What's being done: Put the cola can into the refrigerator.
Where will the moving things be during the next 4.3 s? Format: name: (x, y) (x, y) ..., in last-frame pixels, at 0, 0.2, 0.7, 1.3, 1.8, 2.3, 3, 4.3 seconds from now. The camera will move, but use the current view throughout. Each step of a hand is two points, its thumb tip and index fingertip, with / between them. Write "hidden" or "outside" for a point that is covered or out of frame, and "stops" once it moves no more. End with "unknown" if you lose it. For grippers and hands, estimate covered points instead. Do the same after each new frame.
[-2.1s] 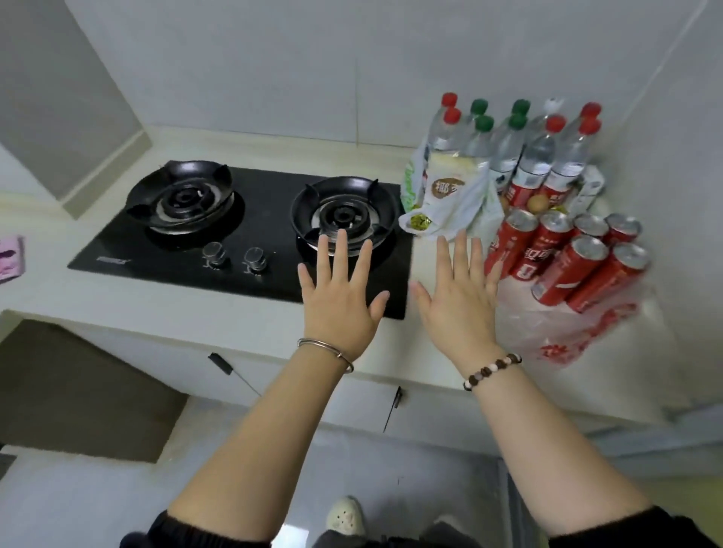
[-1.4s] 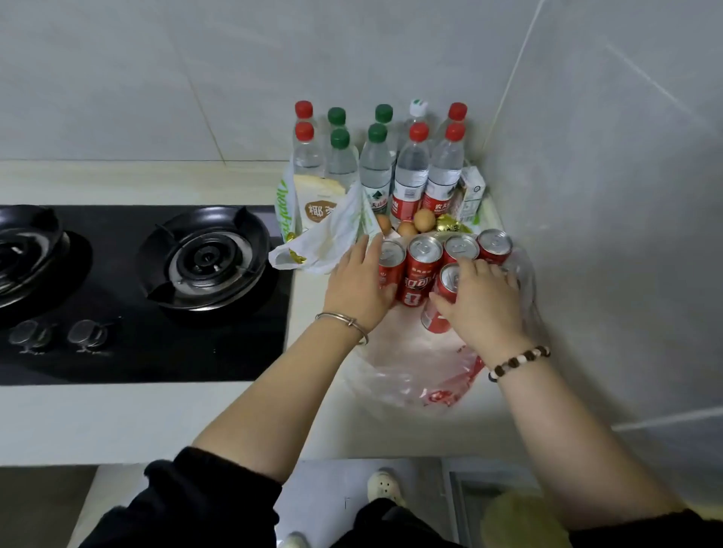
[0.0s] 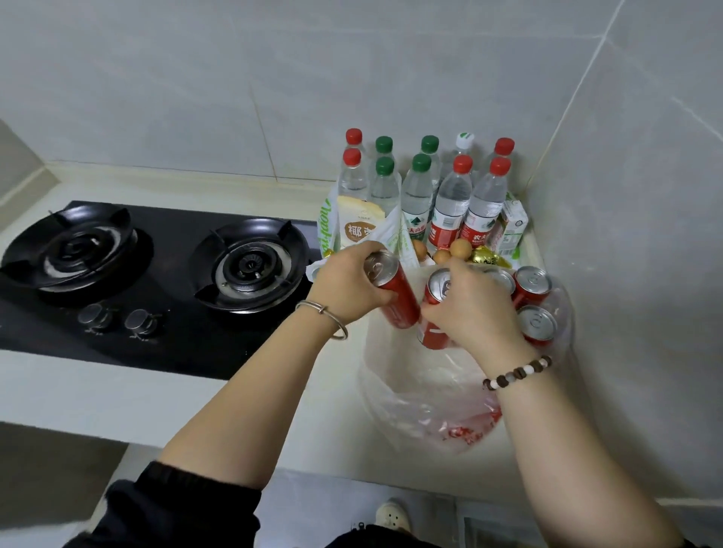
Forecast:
red cola can: (392, 289) (328, 277) (8, 505) hidden hidden hidden hidden hidden
red cola can: (437, 308) (383, 289) (96, 439) hidden hidden hidden hidden hidden
left hand: (393, 294)/(387, 252) (335, 286)/(315, 241) (26, 494)/outside unknown
right hand: (422, 300)/(440, 264) (371, 283)/(386, 251) (70, 471)/(54, 375) unknown

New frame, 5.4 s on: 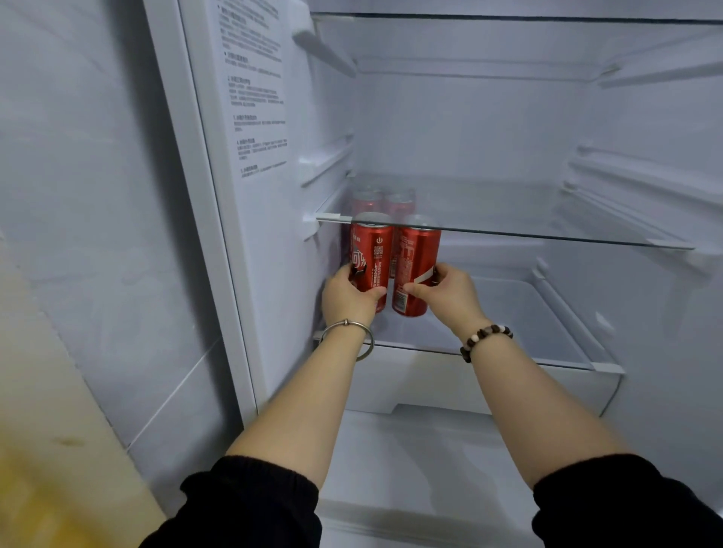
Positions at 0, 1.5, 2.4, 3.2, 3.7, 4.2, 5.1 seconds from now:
red cola can: (371, 260) (359, 240) (362, 247) hidden hidden hidden hidden
red cola can: (415, 267) (394, 247) (396, 250) hidden hidden hidden hidden
left hand: (386, 287)/(366, 267) (369, 269)/(352, 253) (379, 289)/(366, 268) outside unknown
right hand: (402, 285)/(413, 271) (383, 268)/(395, 254) (429, 296)/(442, 281) outside unknown

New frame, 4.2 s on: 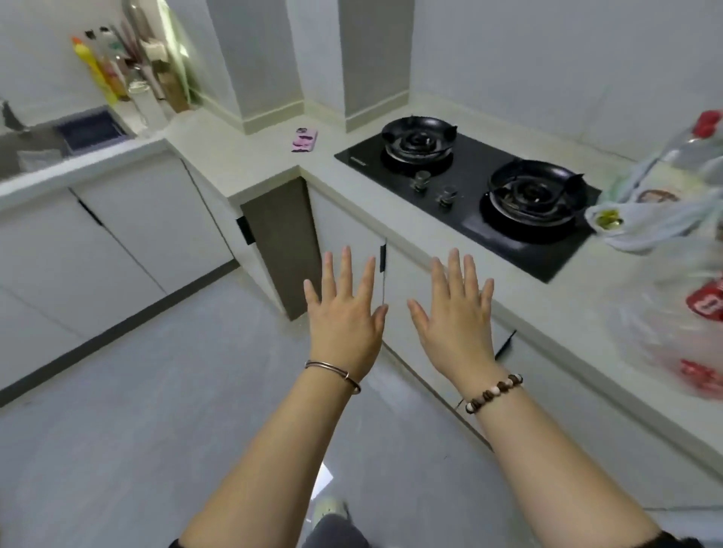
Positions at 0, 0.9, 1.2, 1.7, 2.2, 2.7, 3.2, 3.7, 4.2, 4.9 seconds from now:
red cola can: hidden outside outside outside outside (719, 283) (722, 275) (626, 226) (378, 278) (115, 470)
red cola can: hidden outside outside outside outside outside outside outside (446, 264) (157, 402)
left hand: (385, 299)/(369, 250) (632, 242)/(636, 211) outside outside outside outside outside (663, 222)/(649, 183) (404, 267)/(379, 233) (121, 444)/(41, 451)
right hand: (412, 297)/(438, 255) (662, 262)/outside outside outside outside outside outside (679, 226)/(718, 201) (413, 279)/(422, 236) (153, 427)/(118, 384)

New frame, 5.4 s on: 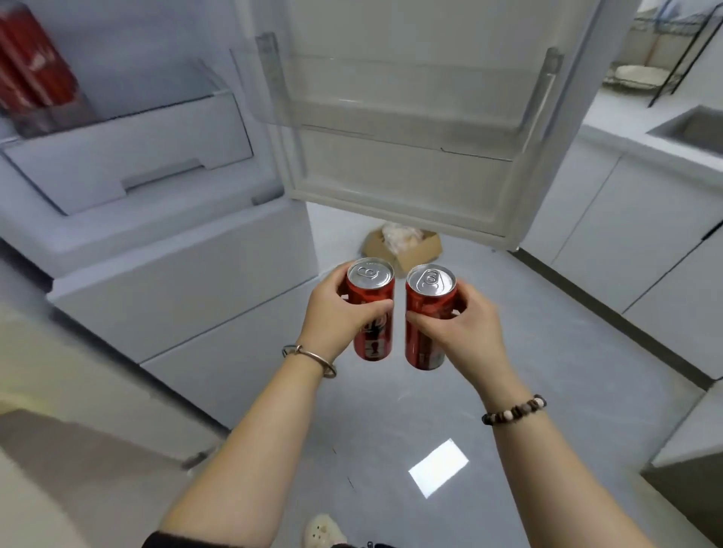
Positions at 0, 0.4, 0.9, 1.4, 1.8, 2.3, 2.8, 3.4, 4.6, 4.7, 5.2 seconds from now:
red cola can: (371, 308) (233, 243) (147, 179) (95, 87) (47, 54) (8, 59) outside outside outside stops
red cola can: (429, 316) (298, 245) (209, 174) (151, 96) (110, 63) (95, 64) (66, 68) (57, 74) (43, 73) (42, 73) (53, 79)
left hand: (390, 305)/(375, 265) (256, 238)/(234, 203) (165, 171)/(133, 140) (111, 79)/(78, 53) (64, 41)/(25, 15) (27, 40)/outside (15, 47)/outside (28, 93)/outside (12, 93)/outside (10, 92)/outside (28, 101)/outside
right hand: (404, 315)/(425, 279) (272, 244)/(289, 211) (180, 165)/(198, 135) (118, 81)/(131, 57) (75, 47)/(88, 26) (53, 42)/(72, 24) (37, 57)/(45, 42) (50, 86)/(55, 64) (37, 91)/(56, 77) (36, 91)/(56, 77) (57, 92)/(76, 83)

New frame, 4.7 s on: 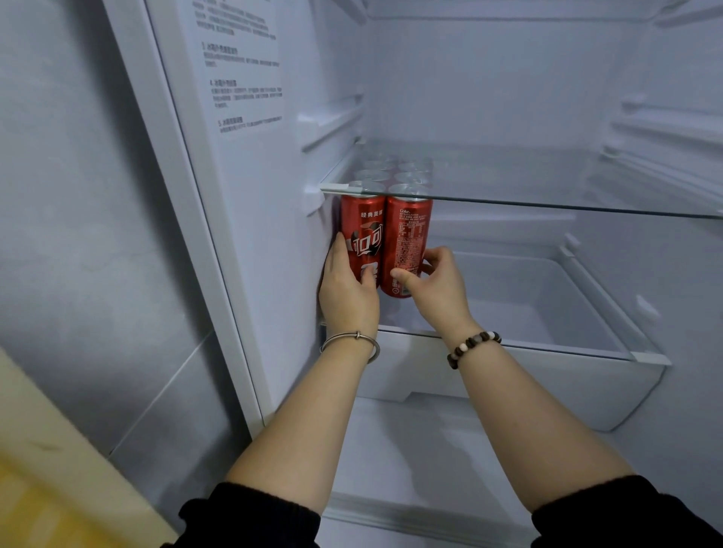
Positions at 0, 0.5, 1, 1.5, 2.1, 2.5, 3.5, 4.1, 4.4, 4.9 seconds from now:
red cola can: (406, 241) (413, 255) stops
left hand: (367, 262)/(338, 229) (380, 284)/(366, 247) (491, 396)/(502, 356) outside unknown
right hand: (392, 266)/(419, 251) (414, 280)/(435, 266) (531, 417)/(556, 392) outside unknown

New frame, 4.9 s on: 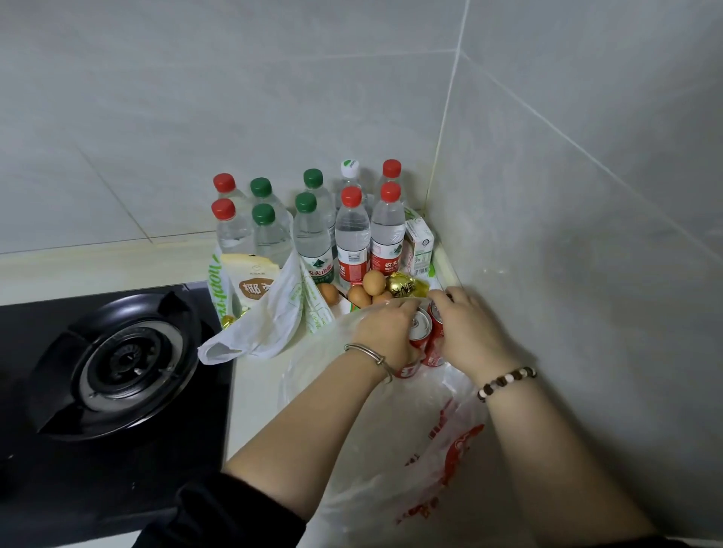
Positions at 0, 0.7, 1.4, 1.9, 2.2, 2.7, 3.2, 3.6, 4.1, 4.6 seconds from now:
red cola can: (415, 339) (355, 342) outside hidden hidden hidden hidden hidden hidden hidden
red cola can: (436, 332) (395, 331) outside hidden hidden hidden hidden hidden hidden hidden
left hand: (418, 347)/(418, 299) (363, 351)/(351, 309) outside unknown
right hand: (445, 332)/(429, 290) (409, 346)/(384, 298) outside unknown

